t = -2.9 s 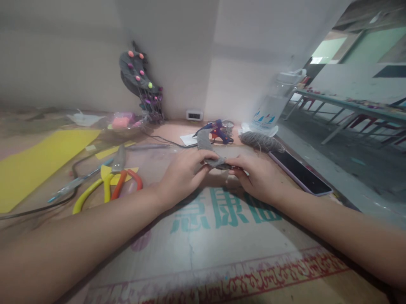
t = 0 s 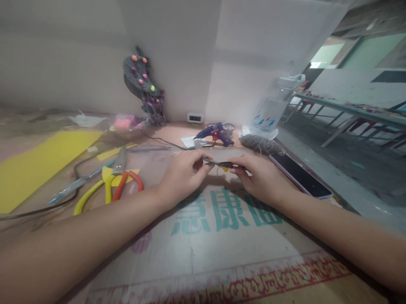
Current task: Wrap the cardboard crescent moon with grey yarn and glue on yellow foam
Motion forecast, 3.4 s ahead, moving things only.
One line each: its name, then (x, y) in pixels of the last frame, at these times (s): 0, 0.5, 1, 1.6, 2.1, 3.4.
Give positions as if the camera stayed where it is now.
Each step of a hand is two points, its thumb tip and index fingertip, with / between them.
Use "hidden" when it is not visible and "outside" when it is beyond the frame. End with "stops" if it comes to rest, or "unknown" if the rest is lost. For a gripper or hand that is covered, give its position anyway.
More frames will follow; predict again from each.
grey yarn-wrapped crescent moon with yellow tip: (206, 155) (207, 155) (204, 147) (206, 147) (203, 145) (200, 156)
small dark thread snips: (227, 165) (228, 165) (231, 166) (230, 166) (242, 164) (254, 156)
left hand: (210, 165)/(212, 162) (209, 164)/(212, 162) (203, 167)/(213, 153) (215, 166)/(211, 168) (204, 154)/(205, 163) (208, 151)/(209, 154)
right hand: (233, 168)/(227, 164) (234, 169)/(227, 163) (232, 171)/(227, 163) (231, 170)/(225, 163) (228, 163)/(227, 165) (238, 157)/(229, 160)

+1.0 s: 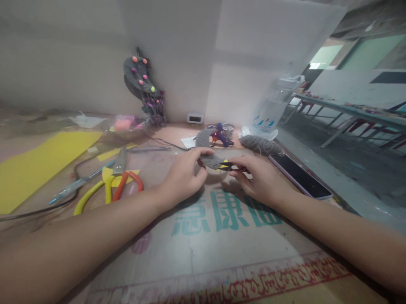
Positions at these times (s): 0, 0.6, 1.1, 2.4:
grey yarn-wrapped crescent moon with yellow tip: (204, 148) (206, 148) (203, 145) (200, 156)
small dark thread snips: (231, 166) (230, 167) (242, 165) (254, 157)
left hand: (203, 167)/(213, 154) (215, 167)/(211, 169) (204, 154)/(205, 163) (208, 151)/(209, 154)
right hand: (232, 171)/(227, 163) (231, 171)/(225, 164) (228, 164)/(227, 165) (238, 157)/(229, 161)

